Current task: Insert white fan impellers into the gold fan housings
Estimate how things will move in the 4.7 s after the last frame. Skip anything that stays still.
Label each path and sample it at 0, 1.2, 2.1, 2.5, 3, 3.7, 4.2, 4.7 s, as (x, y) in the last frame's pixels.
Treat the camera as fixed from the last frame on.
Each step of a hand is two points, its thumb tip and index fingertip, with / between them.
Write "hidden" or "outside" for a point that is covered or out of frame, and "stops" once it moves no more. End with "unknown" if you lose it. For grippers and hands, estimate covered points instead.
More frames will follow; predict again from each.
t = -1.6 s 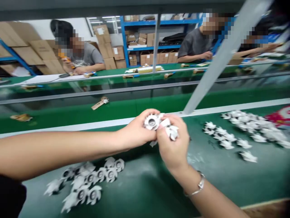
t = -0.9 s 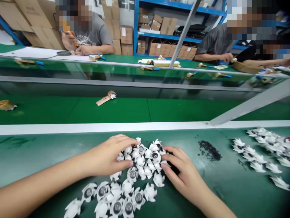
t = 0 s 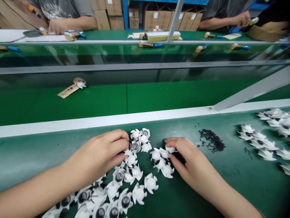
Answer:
left hand: (123, 152)/(125, 154) (147, 141)/(149, 137) (155, 154)/(157, 143) (152, 165)/(151, 164) (136, 159)/(140, 160) (128, 163)/(134, 162) (137, 184)/(140, 182) (105, 208)/(115, 188)
right hand: (173, 152)/(167, 148) (173, 173)/(169, 167) (161, 165)/(156, 163) (172, 153)/(169, 154) (153, 186)/(155, 183) (166, 192)/(159, 186) (153, 177)/(146, 175) (142, 203)/(139, 193)

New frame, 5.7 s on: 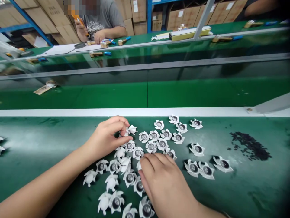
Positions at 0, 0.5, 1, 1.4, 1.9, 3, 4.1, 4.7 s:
white fan impeller: (196, 124) (196, 124) (196, 124) (196, 124) (196, 124) (208, 132) (210, 120) (210, 120)
white fan impeller: hidden hidden hidden hidden hidden (195, 139) (195, 139) (207, 132)
left hand: (130, 136)/(120, 137) (133, 123)/(132, 120) (147, 138)/(148, 132) (174, 156)/(189, 119) (216, 165)/(233, 139) (202, 132)/(211, 133) (212, 135)/(214, 123) (207, 134)/(211, 115)
right hand: (147, 170)/(143, 170) (152, 184)/(149, 179) (266, 180)/(265, 170) (206, 181)/(210, 151) (252, 166)/(249, 147) (219, 133)/(216, 137) (258, 156)/(252, 150) (242, 149)/(239, 150)

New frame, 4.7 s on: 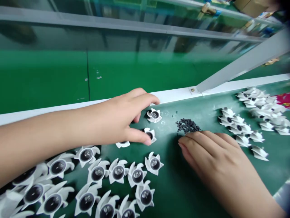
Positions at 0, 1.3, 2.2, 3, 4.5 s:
white fan impeller: (155, 115) (155, 115) (155, 115) (155, 115) (176, 107)
white fan impeller: (149, 136) (149, 133) (160, 111) (160, 111) (167, 109)
white fan impeller: (122, 144) (122, 144) (143, 131) (143, 130) hidden
left hand: (149, 139)/(155, 106) (147, 138)/(149, 128) (140, 135)/(141, 133) (139, 135)/(135, 135) (157, 167)/(167, 169)
right hand: (184, 147)/(182, 146) (167, 151)/(154, 140) (186, 147)/(179, 144) (148, 131)/(147, 136) (174, 114)/(172, 102)

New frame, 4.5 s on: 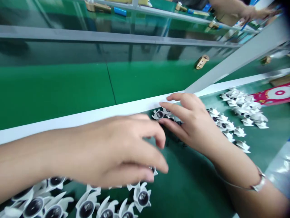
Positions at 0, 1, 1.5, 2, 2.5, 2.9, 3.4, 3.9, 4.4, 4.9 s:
white fan impeller: (152, 170) (144, 150) (144, 150) (145, 149) (154, 126) stops
white fan impeller: (134, 179) (134, 179) (134, 179) (134, 179) (134, 179) (139, 147) (140, 145) (139, 146) (140, 145) (140, 136)
gold fan housing: (202, 62) (202, 62) (202, 62) (202, 62) (202, 62) (202, 62) (202, 62) (202, 62) (202, 62) (144, 57)
left hand: (151, 168)/(160, 169) (144, 160)/(146, 146) (139, 156)/(141, 148) (140, 155)/(145, 147) (148, 141)/(154, 123) (142, 156)/(141, 148) (134, 153)/(138, 146) (135, 153)/(136, 146) (134, 160)/(143, 139) (150, 63)/(139, 51)
right hand: (165, 119)/(162, 107) (171, 145)/(168, 146) (147, 149)/(144, 152) (154, 170)/(145, 160) (180, 154)/(176, 150) (171, 148)/(168, 149) (147, 151)/(142, 154) (143, 148)/(141, 151) (151, 156)/(146, 140) (144, 144)/(131, 134)

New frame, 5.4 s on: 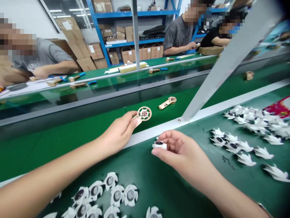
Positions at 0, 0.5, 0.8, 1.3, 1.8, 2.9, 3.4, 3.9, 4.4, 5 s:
white fan impeller: (159, 145) (157, 157) (157, 160) (156, 163) (153, 165) hidden hidden hidden hidden hidden
white fan impeller: (130, 195) (130, 195) (130, 195) (130, 195) (130, 195) (130, 195) (136, 179) (134, 172) (141, 184) (139, 173)
gold fan housing: (140, 116) (150, 147) (152, 152) (151, 157) (145, 157) (101, 127) (92, 136) stops
left hand: (139, 120)/(140, 116) (139, 151)/(145, 144) (137, 153)/(145, 145) (134, 159)/(142, 149) (133, 161)/(138, 157) (102, 132)/(101, 126) (138, 180)/(137, 177) (134, 182)/(138, 170) (137, 196)/(143, 168) (136, 190)/(138, 168)
right hand: (153, 150)/(158, 142) (151, 170)/(149, 148) (151, 171)/(150, 152) (149, 175)/(152, 143) (148, 174)/(146, 142) (175, 151)/(172, 158) (180, 165)/(184, 176) (169, 168)/(170, 176) (151, 180)/(148, 193) (150, 185)/(135, 187)

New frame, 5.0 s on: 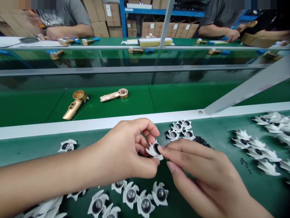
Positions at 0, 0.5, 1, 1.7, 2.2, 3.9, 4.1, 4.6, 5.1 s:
white fan impeller: (155, 150) (167, 149) (172, 139) (177, 142) (175, 148) hidden hidden hidden hidden
white fan impeller: (160, 194) (160, 194) (160, 194) (160, 194) (160, 194) (158, 168) (158, 168) (160, 167) (160, 158)
gold fan housing: (114, 95) (114, 95) (101, 95) (163, 137) (164, 142) (101, 100) stops
left hand: (152, 164)/(158, 145) (167, 164)/(162, 143) (106, 99)/(104, 96) (151, 143)/(148, 143) (140, 148)/(145, 146) (141, 194)/(162, 184) (155, 185)/(166, 166) (151, 173)/(154, 167) (156, 166)/(159, 159)
right hand: (172, 165)/(158, 162) (174, 149)/(167, 133) (171, 150)/(167, 133) (167, 161)/(176, 143) (167, 156)/(169, 137) (199, 167)/(190, 161) (195, 160)/(184, 158) (175, 166)/(170, 170) (166, 165)/(162, 169)

